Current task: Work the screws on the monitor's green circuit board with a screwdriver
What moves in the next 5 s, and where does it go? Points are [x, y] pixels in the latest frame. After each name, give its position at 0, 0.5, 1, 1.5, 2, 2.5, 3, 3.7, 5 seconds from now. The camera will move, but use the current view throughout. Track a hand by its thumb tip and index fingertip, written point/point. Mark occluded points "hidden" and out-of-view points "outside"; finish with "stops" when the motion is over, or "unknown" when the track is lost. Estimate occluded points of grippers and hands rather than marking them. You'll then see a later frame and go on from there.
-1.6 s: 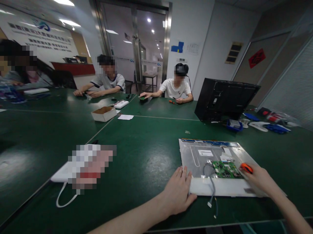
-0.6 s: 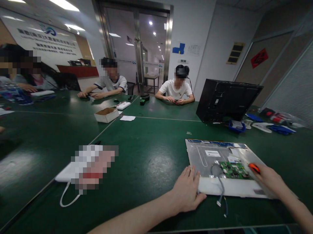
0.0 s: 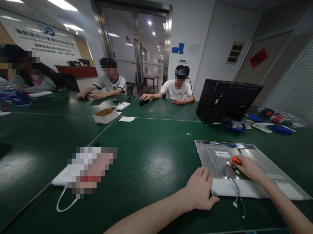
orange and black screwdriver: [237, 161] [241, 160] [258, 173] [243, 170] [230, 168] [270, 168] [237, 173] [126, 218] hidden
monitor panel with green circuit board: [241, 168] [244, 168] [249, 167] [250, 165] [256, 165] [280, 161] [263, 168] [187, 180] [165, 179]
left hand: [221, 202]/[212, 174] [226, 200]/[216, 173] [227, 200]/[220, 175] [234, 199]/[218, 172] [207, 213]/[201, 201] [150, 203]/[159, 195] [152, 202]/[161, 194] [163, 163]/[166, 157] [146, 162]/[148, 155]
right hand: [230, 161]/[232, 163] [235, 161]/[236, 162] [248, 174]/[248, 175] unknown

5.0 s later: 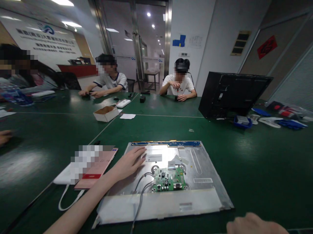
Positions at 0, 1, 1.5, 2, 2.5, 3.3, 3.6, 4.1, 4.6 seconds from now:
orange and black screwdriver: hidden hidden [189, 151] [181, 151] [180, 153] [180, 151] [175, 147] [174, 139] [167, 147]

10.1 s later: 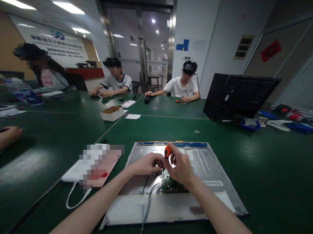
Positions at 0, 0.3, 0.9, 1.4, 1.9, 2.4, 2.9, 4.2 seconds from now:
right hand: [166, 158]/[168, 142] [167, 160]/[168, 142] [166, 159]/[167, 144] [166, 159]/[167, 143] [167, 159]/[169, 142] [167, 158]/[167, 141] [167, 158]/[169, 143] [165, 153]/[168, 150]

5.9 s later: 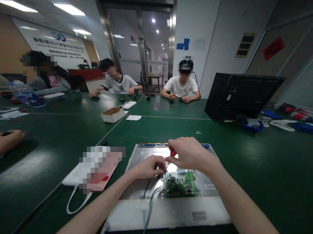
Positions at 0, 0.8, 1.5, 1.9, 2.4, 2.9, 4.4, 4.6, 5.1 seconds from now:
right hand: [167, 156]/[172, 153] [172, 156]/[167, 151] [168, 155]/[167, 151] [171, 157]/[166, 153] [170, 159]/[165, 155] [170, 161]/[168, 156] [166, 159]/[170, 159] [171, 160]/[166, 156] [171, 161]/[166, 155]

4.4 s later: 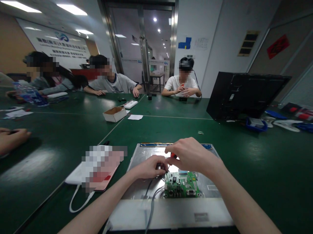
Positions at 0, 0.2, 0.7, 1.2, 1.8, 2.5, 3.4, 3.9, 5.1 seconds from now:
right hand: [168, 159]/[171, 159] [173, 160]/[168, 156] [173, 161]/[168, 156] [169, 157]/[169, 153] [169, 156]/[168, 151] [169, 155]/[167, 150] [169, 159]/[166, 154] [165, 156]/[169, 156] [167, 157]/[168, 153]

